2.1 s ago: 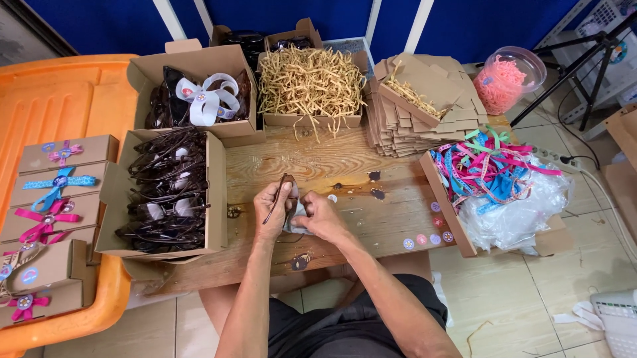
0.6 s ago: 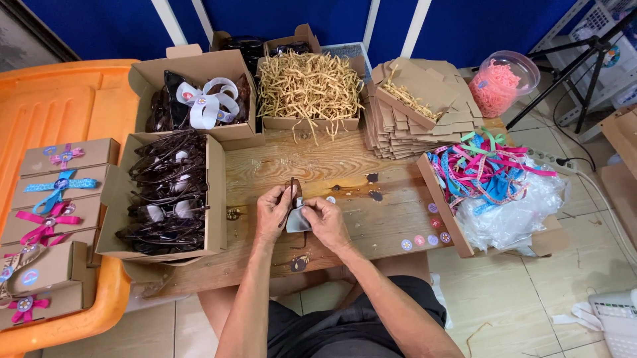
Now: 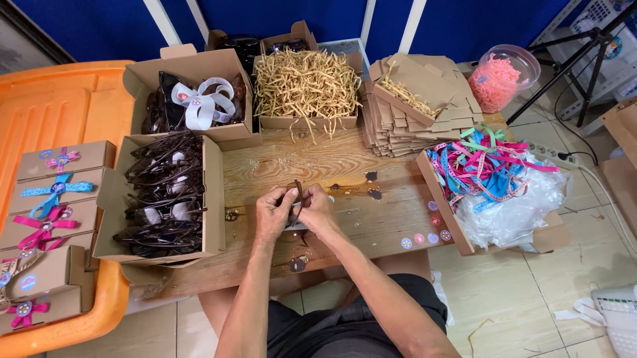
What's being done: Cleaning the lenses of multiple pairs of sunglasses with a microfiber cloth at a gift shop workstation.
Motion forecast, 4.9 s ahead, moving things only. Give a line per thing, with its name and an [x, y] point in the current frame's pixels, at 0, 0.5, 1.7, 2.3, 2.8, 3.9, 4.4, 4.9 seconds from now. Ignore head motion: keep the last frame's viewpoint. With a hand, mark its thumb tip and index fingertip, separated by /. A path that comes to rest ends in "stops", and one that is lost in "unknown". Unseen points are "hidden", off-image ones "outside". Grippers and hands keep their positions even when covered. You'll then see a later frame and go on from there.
brown sunglasses: [295, 202] [300, 202] [306, 191] [304, 190] [293, 192] [305, 207] stops
light gray microfiber cloth: [297, 218] [300, 217] [308, 195] [302, 199] [300, 205] [307, 195] stops
left hand: [296, 190]/[298, 197] [296, 193]/[298, 199] [296, 191]/[293, 180] [300, 201]/[300, 186] [288, 188]/[293, 179] [309, 207]/[305, 189] stops
right hand: [294, 208]/[301, 199] [293, 210]/[298, 202] [311, 183]/[320, 180] [303, 196]/[302, 194] [306, 202]/[309, 201] [317, 181]/[314, 180] [314, 183]/[312, 181] [314, 188]/[316, 180]

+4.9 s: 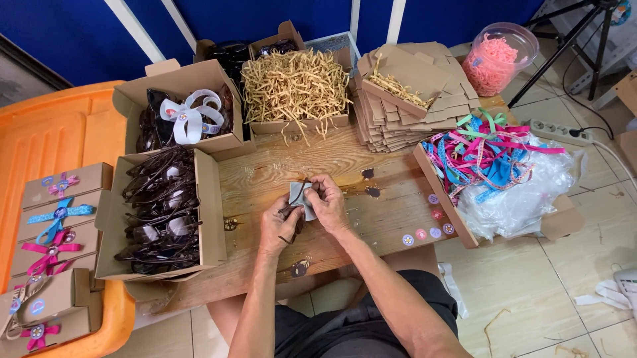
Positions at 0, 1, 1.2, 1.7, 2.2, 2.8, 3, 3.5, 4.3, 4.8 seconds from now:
left hand: [303, 208]/[297, 192] [307, 209]/[308, 206] [308, 213]/[303, 194] [305, 211]/[299, 193] [296, 204]/[287, 185] [300, 208]/[293, 189] [301, 208]/[296, 191] [309, 215]/[301, 192] [298, 213]/[294, 189] [301, 212]/[295, 189]
right hand: [308, 190]/[309, 182] [312, 186]/[315, 184] [314, 185]/[316, 184] [310, 183]/[313, 181] [301, 192]/[299, 191] [305, 194]/[309, 189] [305, 191]/[315, 186] [317, 179]/[322, 176] [300, 198]/[306, 182] [303, 200]/[305, 183]

